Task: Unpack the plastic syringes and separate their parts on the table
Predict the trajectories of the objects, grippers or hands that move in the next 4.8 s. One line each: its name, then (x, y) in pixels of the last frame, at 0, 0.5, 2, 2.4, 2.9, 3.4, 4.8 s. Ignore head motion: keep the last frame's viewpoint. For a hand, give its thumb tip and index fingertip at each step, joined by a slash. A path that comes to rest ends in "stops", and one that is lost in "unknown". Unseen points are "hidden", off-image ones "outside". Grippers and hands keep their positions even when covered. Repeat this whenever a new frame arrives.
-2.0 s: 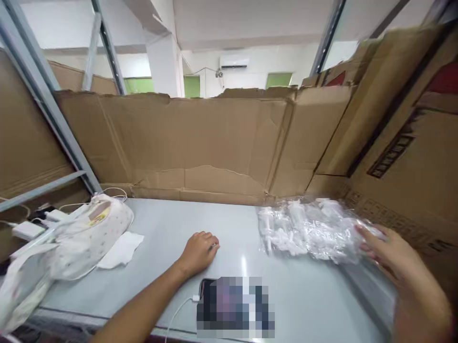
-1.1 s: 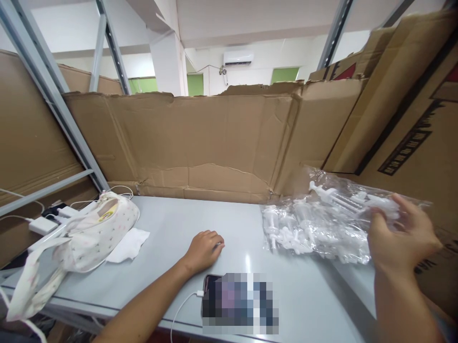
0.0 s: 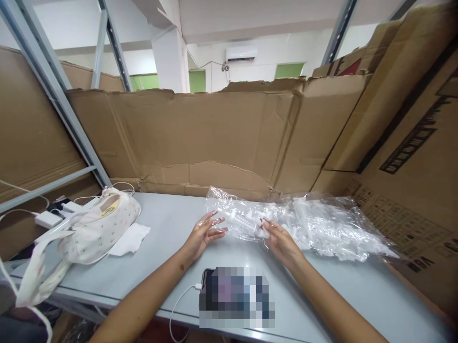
clear plastic bag: (238, 215) (240, 220) (237, 227) (241, 232) (241, 234) (241, 224) (249, 203)
clear graduated syringe barrel: (241, 221) (246, 227) (244, 232) (243, 235) (241, 237) (227, 224) (204, 213)
white syringe plunger: (220, 207) (224, 213) (224, 225) (223, 228) (218, 230) (205, 217) (189, 218)
bunch of small white tips: (263, 230) (268, 232) (268, 233) (267, 233) (266, 233) (261, 229) (275, 227)
left hand: (213, 218)/(216, 212) (209, 215)/(208, 210) (204, 219)/(207, 217) (211, 235)/(218, 216) (215, 239)/(221, 221) (205, 217)/(207, 210) (184, 215)/(182, 213)
right hand: (263, 222)/(263, 216) (260, 231)/(258, 212) (261, 237)/(255, 222) (260, 239)/(253, 222) (258, 240)/(251, 227) (262, 232)/(254, 216) (281, 216)/(273, 209)

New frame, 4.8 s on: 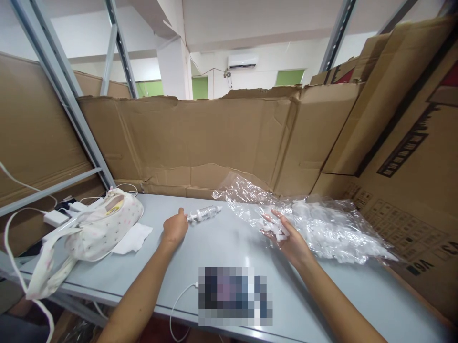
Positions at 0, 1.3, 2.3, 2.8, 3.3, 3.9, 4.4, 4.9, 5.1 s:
clear plastic bag: (249, 204) (247, 221) (265, 213) (266, 211) (270, 204) (274, 198) (272, 201) (246, 277) (239, 276)
bunch of small white tips: (274, 228) (260, 231) (231, 232) (232, 231) (236, 231) (232, 231) stops
left hand: (186, 216)/(184, 214) (218, 217)/(224, 216) (228, 239)/(234, 228) (223, 235)/(230, 230) (227, 241)/(233, 232) (228, 239)/(233, 232) (227, 228)/(229, 222) (217, 215)/(227, 222) (225, 221)/(224, 227)
right hand: (280, 217)/(272, 210) (272, 223)/(262, 215) (264, 224)/(262, 211) (271, 220)/(267, 209) (279, 216)/(273, 206) (292, 213)/(283, 203) (294, 212)/(286, 202) (259, 242)/(245, 242) (252, 251)/(241, 247)

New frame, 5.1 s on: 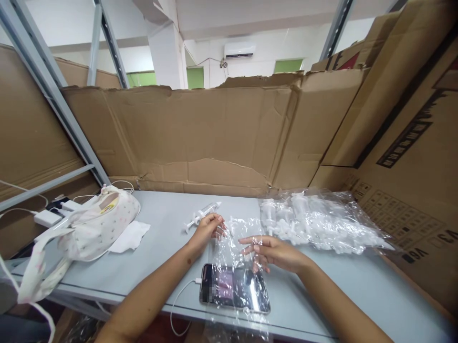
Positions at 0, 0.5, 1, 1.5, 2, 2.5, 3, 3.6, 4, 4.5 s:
clear plastic bag: (239, 272) (240, 267) (236, 258) (242, 244) (240, 217) (249, 212) (250, 203) (239, 194) (236, 199) (239, 212)
left hand: (224, 217)/(222, 223) (225, 219)/(222, 225) (215, 212)/(215, 212) (223, 221)/(222, 220) (226, 222)/(224, 225) (229, 228)/(228, 231) (228, 228)/(228, 219) (228, 224)/(226, 222) (229, 226)/(229, 219) (237, 245)/(239, 228)
right hand: (252, 246)/(240, 243) (257, 223)/(260, 234) (253, 232)/(251, 233) (261, 223)/(260, 225) (254, 230)/(252, 231) (263, 222)/(257, 221) (257, 227)/(253, 227) (263, 226)/(260, 206) (252, 240)/(245, 234) (254, 238)/(248, 229)

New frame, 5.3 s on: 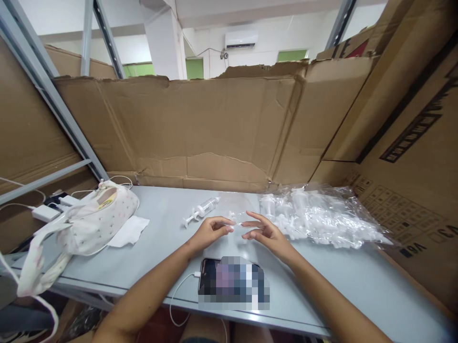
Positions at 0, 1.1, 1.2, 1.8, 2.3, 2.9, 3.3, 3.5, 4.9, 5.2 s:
clear plastic bag: (238, 214) (239, 214) (241, 212) (235, 205) (241, 195) (245, 188) (243, 188) (231, 184) (170, 209) (170, 209)
clear graduated syringe barrel: (205, 208) (205, 208) (205, 208) (205, 208) (205, 208) (205, 208) (205, 208) hidden (209, 202) (247, 223)
white syringe nozzle cap: (217, 200) (217, 200) (217, 200) hidden hidden hidden hidden hidden (218, 196) (227, 213)
left hand: (233, 229)/(236, 225) (225, 220)/(224, 207) (224, 220)/(222, 204) (233, 225)/(225, 204) (231, 223)/(234, 214) (225, 213)/(228, 212) (223, 211)/(227, 213) (213, 203)/(215, 202) (204, 210)/(206, 200) (227, 221)/(247, 219)
right hand: (251, 232)/(245, 215) (254, 219)/(260, 205) (254, 219)/(262, 203) (249, 224)/(256, 204) (249, 224)/(261, 205) (253, 220)/(249, 210) (254, 220)/(248, 212) (256, 220)/(255, 210) (265, 217)/(264, 210) (250, 232)/(251, 209)

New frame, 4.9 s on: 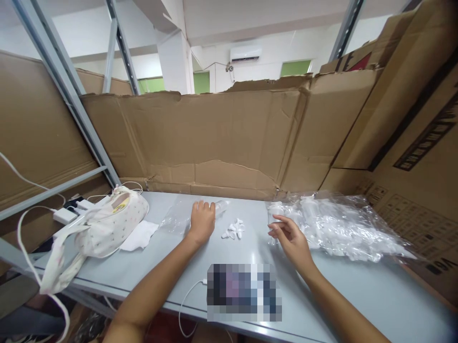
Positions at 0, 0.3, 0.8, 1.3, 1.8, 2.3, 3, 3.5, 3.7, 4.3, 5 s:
clear graduated syringe barrel: (218, 209) (257, 230) (260, 238) (266, 237) (266, 242) (265, 233) (268, 235) (270, 235) (272, 236) (285, 232) (286, 232)
white syringe plunger: hidden hidden (260, 204) (288, 236) (286, 233) (287, 228) (289, 232) (293, 233) (294, 232) (309, 232) (310, 233)
white syringe nozzle cap: (226, 203) (235, 219) (260, 264) (249, 239) (248, 252) (247, 237) (247, 238) (245, 237) (246, 240) (220, 218) (222, 222)
left hand: (213, 216)/(215, 206) (237, 227)/(257, 226) (252, 234)/(273, 228) (246, 244)/(246, 240) (265, 265)/(257, 265) (251, 244)/(247, 239) (256, 246)/(248, 238) (254, 245)/(246, 231) (255, 244)/(250, 240) (221, 221)/(224, 217) (218, 225)/(226, 220)
right hand: (274, 225)/(273, 217) (259, 240)/(260, 216) (258, 241)/(250, 232) (260, 242)/(259, 231) (261, 253)/(256, 237) (260, 237)/(259, 227) (262, 241)/(261, 228) (263, 243)/(261, 227) (265, 242)/(262, 228) (281, 238)/(276, 224) (279, 234)/(279, 225)

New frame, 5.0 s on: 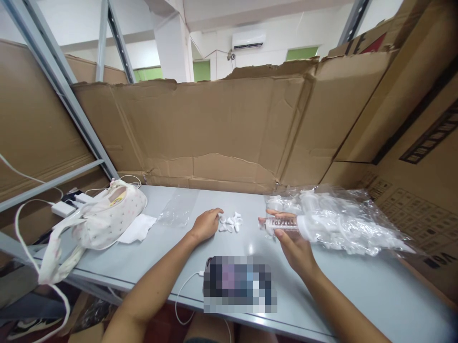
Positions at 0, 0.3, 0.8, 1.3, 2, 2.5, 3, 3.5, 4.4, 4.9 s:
clear graduated syringe barrel: (283, 226) (266, 229) (254, 243) (255, 234) (253, 235) (256, 235) (257, 234) (256, 234) (257, 234) (267, 221)
white syringe plunger: (307, 227) (260, 207) (242, 223) (240, 215) (224, 209) (184, 190) (212, 192) (208, 191) (210, 190) (209, 196)
left hand: (215, 219)/(224, 214) (226, 217)/(229, 208) (244, 231)/(249, 220) (244, 224)/(243, 208) (213, 195)/(215, 199) (210, 206)/(209, 199) (209, 209)/(218, 207) (210, 207)/(216, 207) (212, 195)/(211, 193) (242, 206)/(247, 200)
right hand: (275, 228)/(276, 219) (266, 236)/(257, 224) (256, 238)/(248, 244) (254, 234)/(253, 239) (250, 240)/(248, 237) (249, 240)/(249, 234) (250, 240)/(250, 233) (251, 240)/(250, 232) (251, 240)/(251, 232) (262, 224)/(261, 212)

